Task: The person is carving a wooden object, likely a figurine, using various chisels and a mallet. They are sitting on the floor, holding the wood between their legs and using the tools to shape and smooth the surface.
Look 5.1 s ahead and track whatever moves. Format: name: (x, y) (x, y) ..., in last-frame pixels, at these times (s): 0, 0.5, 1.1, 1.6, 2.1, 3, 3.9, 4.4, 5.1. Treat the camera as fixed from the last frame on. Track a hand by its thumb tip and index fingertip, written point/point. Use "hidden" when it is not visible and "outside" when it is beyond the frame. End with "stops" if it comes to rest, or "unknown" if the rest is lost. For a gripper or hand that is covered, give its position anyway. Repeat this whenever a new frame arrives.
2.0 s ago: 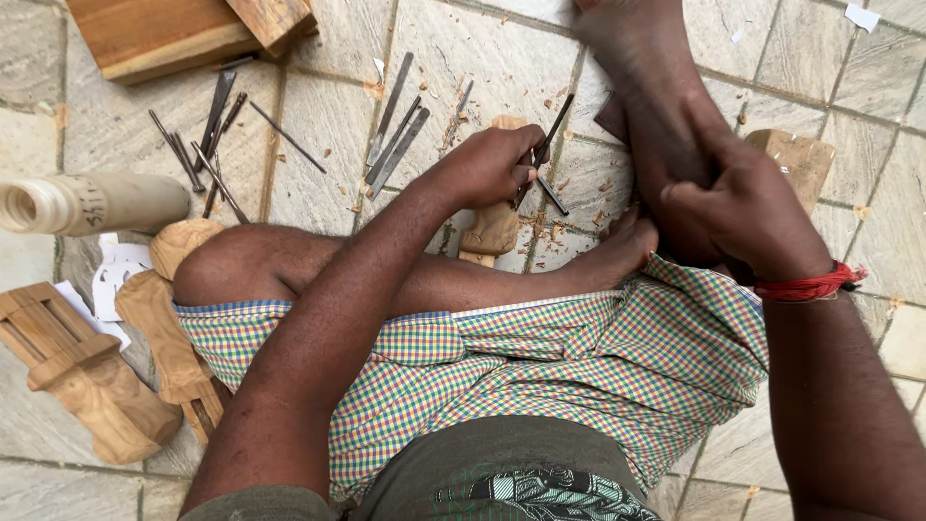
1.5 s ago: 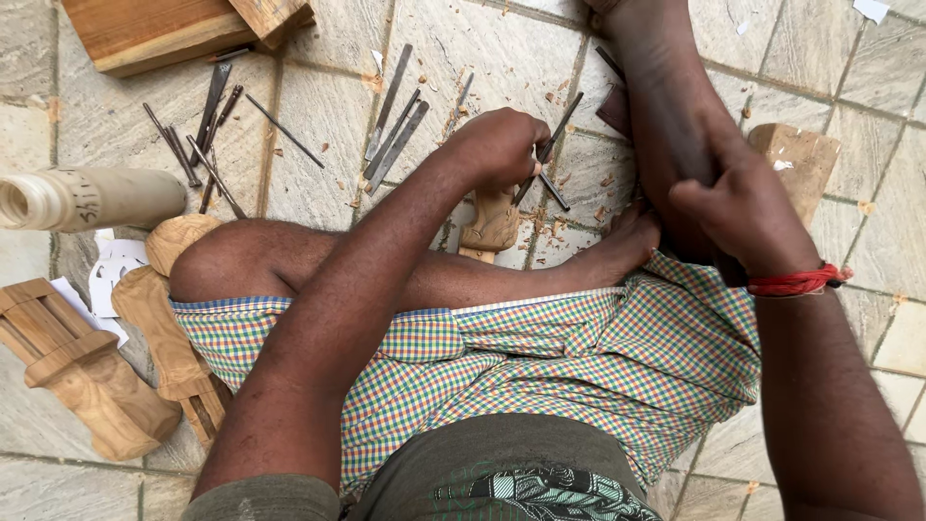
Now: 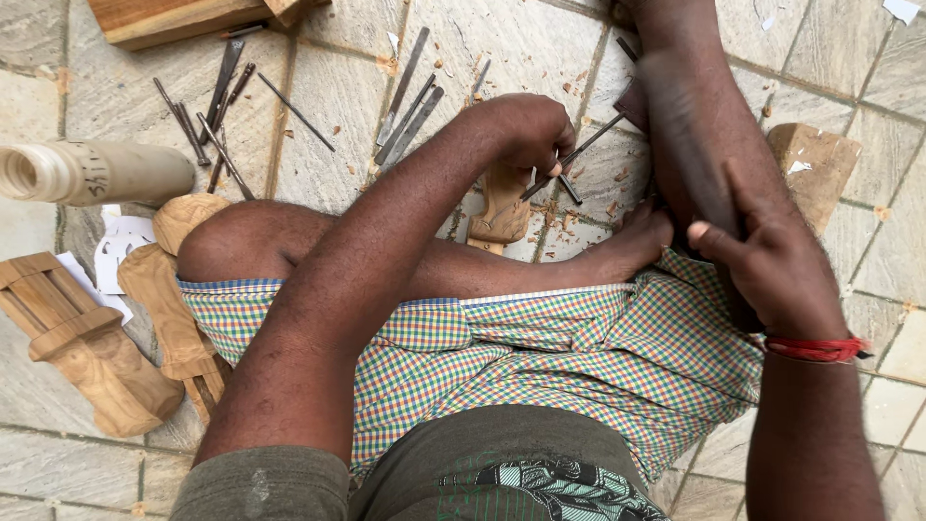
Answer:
long dark wooden mallet stick: (697, 181) (688, 201) (728, 184) (680, 213) (725, 184) (689, 209) (686, 197) (702, 186) (709, 171)
right hand: (678, 231)/(723, 165) (669, 233)/(719, 198) (702, 235)/(760, 185) (659, 259)/(698, 193) (696, 240)/(754, 186) (664, 261)/(706, 198) (664, 251)/(709, 187) (678, 244)/(723, 181) (683, 234)/(729, 169)

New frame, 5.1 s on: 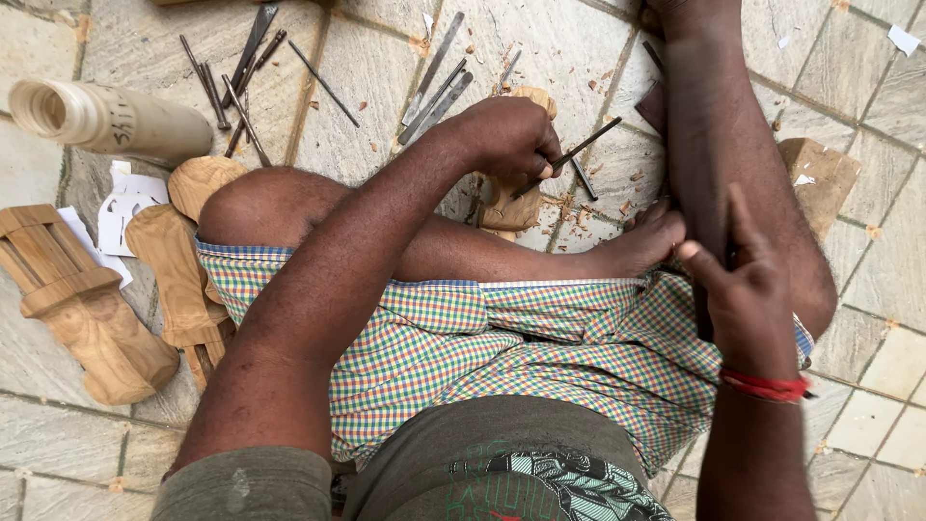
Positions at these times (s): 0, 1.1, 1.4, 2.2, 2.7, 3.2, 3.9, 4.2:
thin dark metal chisel: (567, 156) (563, 152) (560, 151) (554, 144) (550, 138) (543, 135) (538, 131) (532, 130)
long dark wooden mallet stick: (705, 185) (693, 175) (704, 162) (662, 170) (703, 154) (650, 156) (656, 144) (642, 138)
left hand: (544, 176)/(550, 171) (541, 176)/(545, 169) (538, 175)/(542, 167) (536, 165)/(537, 158) (527, 164)/(534, 156) (516, 159)/(525, 151) stops
right hand: (678, 242)/(721, 185) (678, 243)/(730, 186) (686, 235)/(734, 174) (662, 246)/(686, 172) (691, 226)/(749, 165) (652, 236)/(676, 160) (669, 225)/(694, 144) (664, 225)/(688, 146)

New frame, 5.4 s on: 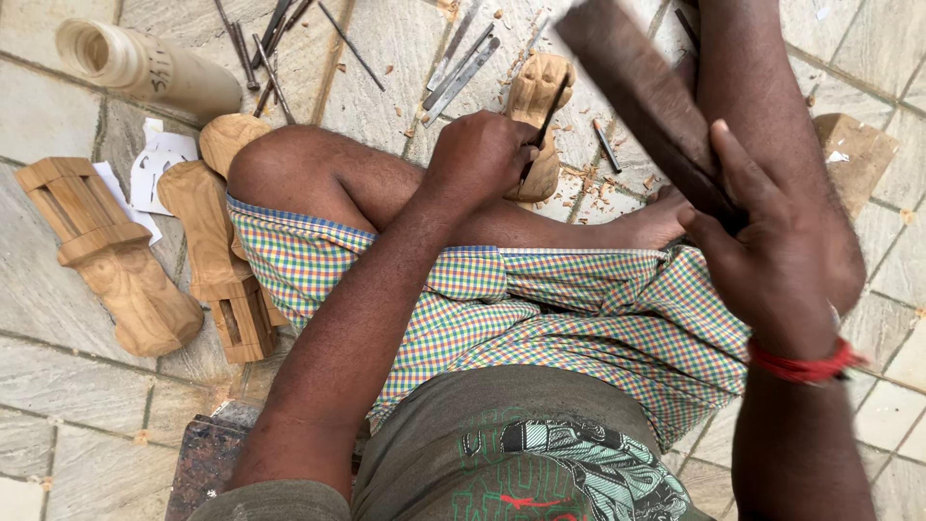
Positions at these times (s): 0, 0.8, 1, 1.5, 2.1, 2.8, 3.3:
thin dark metal chisel: (547, 123) (494, 98) (535, 117) (542, 115) (552, 119) (575, 135) (589, 148)
long dark wooden mallet stick: (663, 119) (717, 167) (702, 207) (687, 218) (670, 207) (662, 208) (704, 192)
left hand: (533, 156)/(533, 140) (509, 135)/(506, 123) (526, 141)/(523, 125) (548, 146)/(546, 122) (551, 150)/(550, 126) (562, 159)/(564, 146) (567, 161)/(573, 156)
right hand: (678, 220)/(714, 131) (694, 242)/(714, 190) (679, 250)/(678, 231) (656, 255)/(663, 227) (643, 243)/(653, 213) (634, 242)/(640, 219) (659, 242)/(707, 198)

